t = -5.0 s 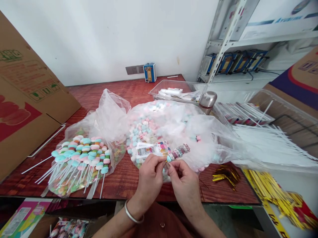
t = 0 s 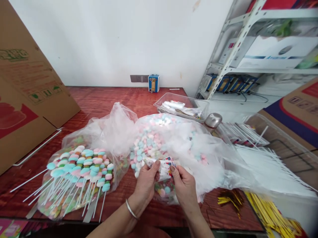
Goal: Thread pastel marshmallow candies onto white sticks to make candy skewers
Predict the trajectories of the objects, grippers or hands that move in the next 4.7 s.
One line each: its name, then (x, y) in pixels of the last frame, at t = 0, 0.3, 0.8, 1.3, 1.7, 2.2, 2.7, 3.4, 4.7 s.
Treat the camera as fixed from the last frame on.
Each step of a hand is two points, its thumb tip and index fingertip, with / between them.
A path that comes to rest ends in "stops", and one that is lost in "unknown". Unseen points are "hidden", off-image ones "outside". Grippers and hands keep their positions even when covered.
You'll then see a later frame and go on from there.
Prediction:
printed clear candy wrapper: (160, 167) (163, 180) (163, 179) (154, 177) (156, 178) (149, 180) outside outside (131, 173)
pastel marshmallow skewer: hidden hidden hidden hidden hidden hidden hidden (64, 170) (167, 205)
left hand: (159, 160)/(158, 168) (163, 180)/(159, 176) (159, 176)/(156, 176) (157, 178)/(156, 174) (160, 180)/(157, 178) (151, 177)/(152, 179) outside outside (140, 176)/(140, 176)
right hand: (171, 167)/(171, 178) (174, 185)/(173, 185) (182, 184)/(179, 190) (168, 191)/(164, 191) (170, 189)/(166, 193) (166, 200)/(162, 190) (108, 206)/(103, 204) (66, 176)/(68, 182) (196, 233)/outside

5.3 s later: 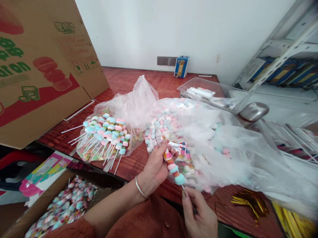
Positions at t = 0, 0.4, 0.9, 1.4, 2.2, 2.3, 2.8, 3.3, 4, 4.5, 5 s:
printed clear candy wrapper: (162, 147) (165, 145) (164, 147) (165, 148) (167, 148) (168, 147) (168, 150) (169, 150) (168, 151) (168, 150) (170, 148)
pastel marshmallow skewer: (174, 170) (174, 165) (173, 163) (174, 162) (174, 159) (175, 159) (174, 159) (173, 157) (174, 160) (175, 158) (175, 156)
left hand: (167, 140)/(167, 143) (167, 140)/(173, 144) (166, 139)/(172, 147) (167, 140)/(174, 151) (175, 141)/(175, 144) (173, 140)/(175, 146) (174, 144)/(179, 152) (174, 146)/(178, 146) (178, 145)/(181, 149) (178, 144)/(181, 151) (174, 139)/(176, 144)
right hand: (183, 193)/(180, 191) (184, 183)/(177, 190) (177, 184)/(175, 180) (181, 177)/(176, 184) (182, 176)/(181, 174) (183, 179)/(180, 178) (178, 174)/(178, 173) (184, 174)/(177, 179) (181, 175)/(173, 183) (185, 176)/(181, 168) (186, 172)/(179, 178)

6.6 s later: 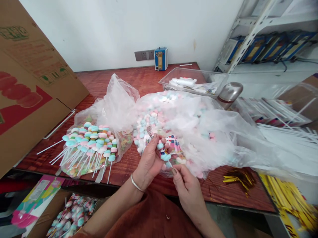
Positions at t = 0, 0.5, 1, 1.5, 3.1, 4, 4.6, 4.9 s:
printed clear candy wrapper: (156, 139) (158, 142) (156, 143) (159, 144) (169, 139) (181, 137) (183, 137) (175, 142)
pastel marshmallow skewer: (162, 149) (165, 151) (163, 152) (164, 151) (172, 146) (179, 149) (180, 148) (175, 152)
left hand: (158, 134)/(161, 137) (167, 139)/(166, 142) (156, 135)/(159, 139) (160, 136)/(164, 140) (182, 158)/(171, 138) (185, 163)/(181, 142) (181, 156)/(176, 139) (178, 149)/(180, 143)
right hand: (173, 170)/(170, 174) (179, 173)/(175, 172) (177, 175)/(173, 174) (177, 174)/(172, 174) (182, 168)/(176, 169) (184, 160)/(181, 155) (181, 160)/(180, 162) (184, 163)/(178, 162)

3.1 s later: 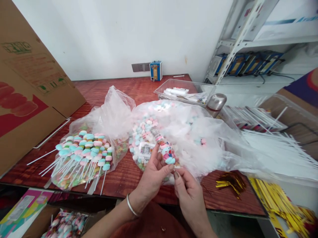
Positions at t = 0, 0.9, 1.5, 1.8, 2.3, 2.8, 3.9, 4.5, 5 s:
printed clear candy wrapper: (163, 145) (174, 143) (176, 144) (169, 148) (159, 146) (156, 146) (157, 152) (161, 150) (162, 151)
pastel marshmallow skewer: (166, 153) (173, 156) (174, 155) (169, 158) (162, 153) (159, 151) (159, 157) (164, 155) (164, 156)
left hand: (175, 164)/(165, 145) (178, 169)/(174, 148) (174, 162)/(170, 146) (171, 155)/(174, 149) (167, 149)/(168, 148) (162, 146)/(167, 143) (161, 146)/(163, 145) (167, 153)/(169, 150) (168, 154)/(170, 155)
right hand: (176, 174)/(171, 175) (178, 166)/(175, 161) (175, 166)/(173, 168) (177, 169)/(172, 168) (171, 180)/(167, 187) (172, 172)/(170, 176) (170, 178)/(162, 165) (175, 172)/(171, 165) (173, 175)/(167, 161)

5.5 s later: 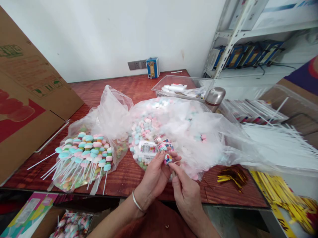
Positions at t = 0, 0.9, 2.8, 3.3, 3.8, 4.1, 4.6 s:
printed clear candy wrapper: (162, 148) (163, 150) (153, 147) (159, 144) (156, 143) (155, 148) (161, 148)
pastel marshmallow skewer: (165, 153) (163, 154) (156, 150) (161, 148) (160, 149) (159, 152) (162, 154)
left hand: (165, 150)/(170, 150) (163, 160)/(166, 157) (167, 159)/(174, 158) (169, 160)/(173, 160) (166, 159)/(169, 163) (167, 162)/(168, 168) (165, 163)/(171, 161)
right hand: (176, 175)/(168, 165) (170, 169)/(163, 156) unknown

